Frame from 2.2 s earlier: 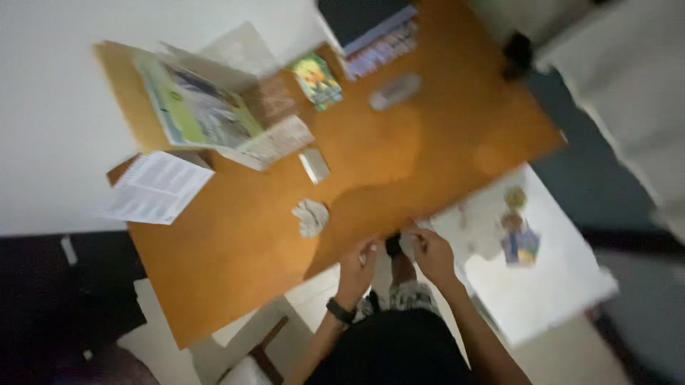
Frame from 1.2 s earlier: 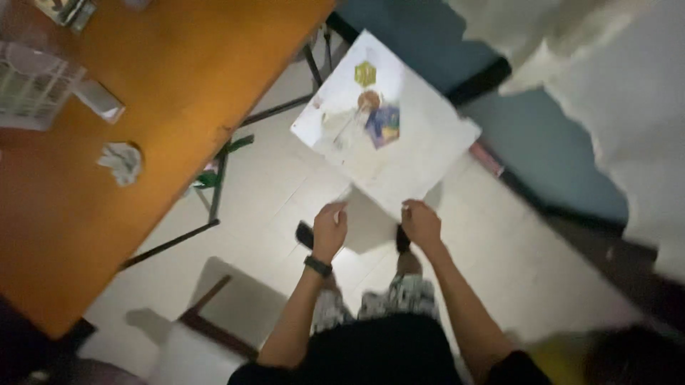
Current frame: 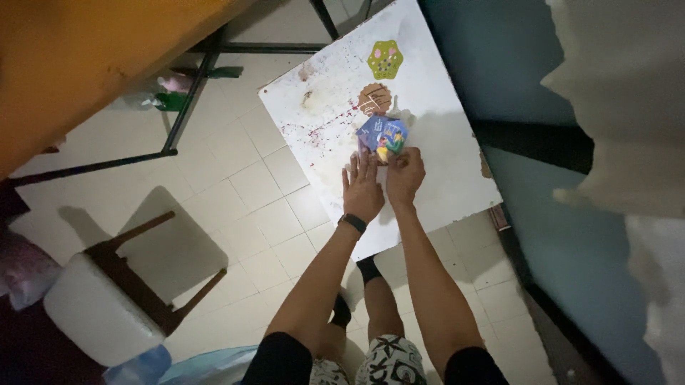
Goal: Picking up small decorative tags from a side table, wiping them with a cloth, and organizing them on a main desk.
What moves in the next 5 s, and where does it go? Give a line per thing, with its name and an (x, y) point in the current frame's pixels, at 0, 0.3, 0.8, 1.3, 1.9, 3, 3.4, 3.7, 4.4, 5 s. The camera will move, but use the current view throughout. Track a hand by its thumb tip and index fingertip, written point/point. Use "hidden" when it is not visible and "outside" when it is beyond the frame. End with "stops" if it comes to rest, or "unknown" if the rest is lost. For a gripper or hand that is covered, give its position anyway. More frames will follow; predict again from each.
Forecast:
colorful illustrated tag: (391, 141) (373, 151) (90, 202) outside outside outside outside outside outside outside
left hand: (376, 186)/(371, 154) (341, 176)/(336, 162) (69, 199)/(119, 188) outside outside outside outside outside outside outside
right hand: (391, 153)/(399, 155) (378, 166)/(386, 161) (138, 228)/(134, 198) outside outside outside outside outside outside outside

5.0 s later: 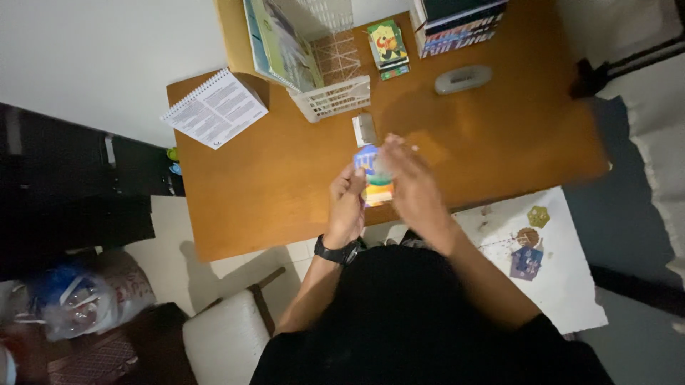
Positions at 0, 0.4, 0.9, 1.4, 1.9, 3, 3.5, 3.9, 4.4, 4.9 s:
colorful illustrated tag: (374, 176) (354, 166) (363, 172) (330, 165) (304, 170) (431, 64) (424, 18) (419, 28) (412, 50) (412, 50)
crumpled grey cloth: (384, 163) (392, 170) (379, 166) (339, 198) (352, 178) (368, 172) stops
left hand: (362, 169)/(371, 152) (341, 161)/(352, 155) (351, 166)/(359, 168) (320, 165)/(328, 164) (291, 170)/(297, 169) (425, 89)/(420, 80) (423, 36)/(413, 34) (420, 36)/(408, 40) (461, 66)/(449, 58) (436, 246)/(437, 241)
right hand: (397, 179)/(383, 147) (409, 182)/(392, 149) (371, 172)/(364, 163) (352, 202)/(334, 188) (359, 180)/(350, 167) (445, 80)/(443, 78) (436, 41)/(438, 28) (427, 58)/(430, 44) (457, 96)/(455, 93) (467, 253)/(464, 245)

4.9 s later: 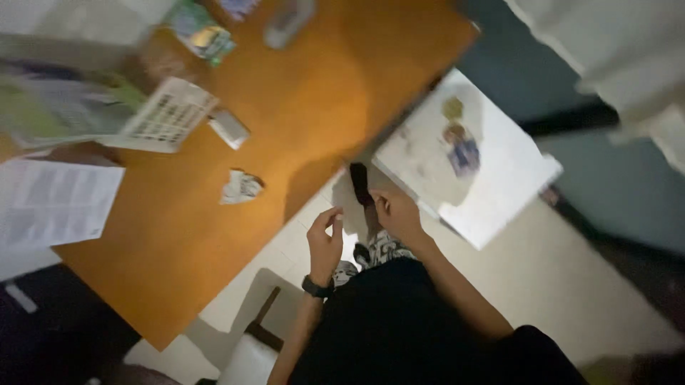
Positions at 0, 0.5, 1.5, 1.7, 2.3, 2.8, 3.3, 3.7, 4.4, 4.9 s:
dark blue picture tag: (464, 156) (464, 156) (485, 158) (486, 158) (489, 196) (387, 259) (291, 270) (259, 222) (249, 191) (244, 185)
crumpled grey cloth: (242, 187) (242, 187) (242, 187) (242, 187) (242, 187) (242, 187) (242, 187) (242, 187) (253, 160) (225, 167)
left hand: (338, 216)/(340, 208) (420, 258)/(422, 251) (488, 187)/(479, 172) (488, 189)/(479, 171) (488, 199)/(491, 200) (382, 264)/(393, 257) (277, 279)/(287, 265) (242, 228)/(242, 213) (230, 189)/(237, 179) (223, 183)/(230, 172)
right hand: (377, 201)/(373, 193) (465, 255)/(462, 247) (489, 168)/(499, 159) (491, 167)/(496, 161) (501, 202)/(499, 207) (405, 269)/(404, 271) (328, 255)/(326, 248) (275, 182)/(268, 171) (258, 157)/(254, 143) (238, 174)/(231, 165)

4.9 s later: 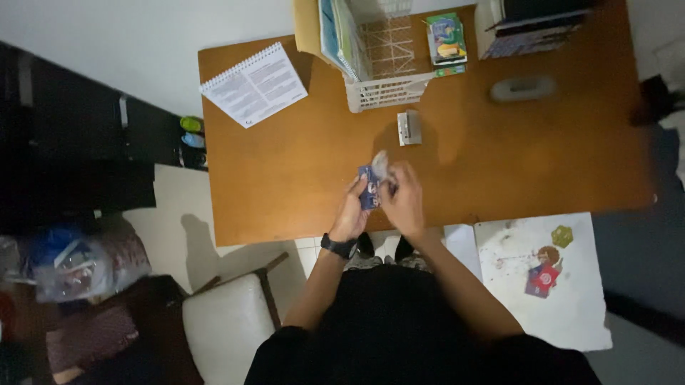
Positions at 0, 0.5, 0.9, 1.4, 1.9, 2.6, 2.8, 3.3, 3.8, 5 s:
dark blue picture tag: (369, 187) (370, 177) (390, 179) (398, 181) (386, 181) (383, 180) (384, 175) (371, 183) (389, 177) (370, 165)
crumpled grey cloth: (381, 168) (399, 168) (451, 170) (404, 199) (416, 197) (414, 183) (396, 193) (399, 200) (437, 172) (399, 181)
left hand: (363, 176)/(374, 171) (354, 170)/(370, 164) (385, 174)/(398, 171) (389, 174)/(423, 161) (380, 169)/(401, 153) (380, 172)/(395, 157) (363, 167)/(404, 164) (360, 166)/(382, 178) (387, 175)/(386, 177) (362, 168)/(363, 168)
right hand: (386, 181)/(388, 170) (405, 186)/(405, 166) (453, 178)/(449, 176) (409, 223)/(411, 207) (423, 217)/(421, 202) (421, 205)/(424, 197) (401, 217)/(405, 207) (400, 222)/(406, 204) (440, 188)/(445, 182) (407, 189)/(399, 181)

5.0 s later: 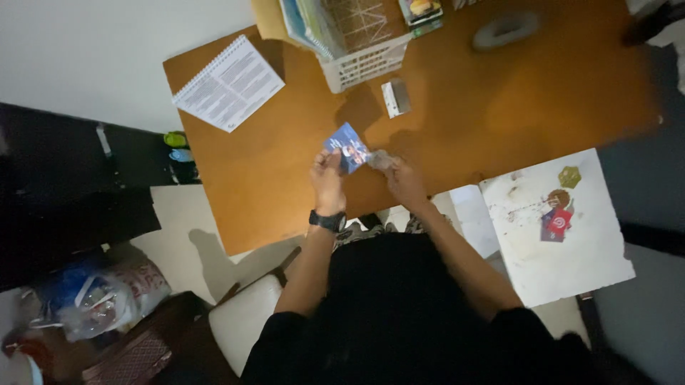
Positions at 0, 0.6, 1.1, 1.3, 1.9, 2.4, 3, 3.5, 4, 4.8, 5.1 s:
dark blue picture tag: (348, 148) (467, 66) outside outside (466, 3) stops
red tag with white logo: (560, 221) (560, 221) (560, 221) (560, 221) (560, 221) (560, 221) (560, 221) (560, 221) (560, 221) (549, 269) (485, 258)
crumpled grey cloth: (379, 160) (395, 159) stops
left hand: (336, 151)/(337, 151) (450, 81)/(444, 74) (480, 7)/(462, 4) outside (486, 8)/(463, 2) (494, 135)/(486, 118) (466, 296)/(470, 287) (525, 290)/(526, 280) (555, 280)/(558, 260) (554, 278)/(543, 264) (504, 262)/(502, 249)
right hand: (384, 167)/(376, 160) (488, 79)/(485, 81) outside/(489, 1) outside (482, 18)/(482, 13) (512, 143)/(508, 139) (494, 314)/(492, 309) (556, 304)/(558, 298) (566, 263)/(586, 257) (574, 290)/(578, 290) (516, 282)/(513, 276)

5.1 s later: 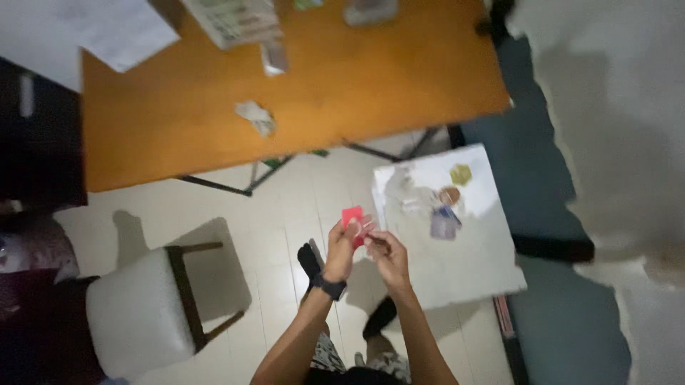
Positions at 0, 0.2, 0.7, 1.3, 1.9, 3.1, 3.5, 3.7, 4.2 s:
red tag with white logo: (354, 226) (289, 200) (216, 168) (272, 153) (314, 147) (268, 105) (277, 118) (283, 114) (303, 99)
crumpled grey cloth: (256, 117) (256, 117) (250, 115) (246, 143) (300, 104) (243, 115) (275, 98) (243, 76) (316, 82)
left hand: (354, 221)/(359, 211) (277, 192)/(283, 181) (172, 147)/(197, 140) (239, 132)/(263, 127) (281, 105)/(314, 101) (210, 55)/(253, 46) (229, 72)/(263, 71) (227, 61)/(264, 60) (264, 72)/(272, 69)
right hand: (370, 243)/(370, 238) (319, 209)/(321, 202) (240, 122)/(248, 115) (251, 151)/(243, 142) (302, 116)/(296, 110) (254, 123)/(229, 104) (283, 113)/(262, 94) (237, 96)/(228, 76) (298, 88)/(305, 85)

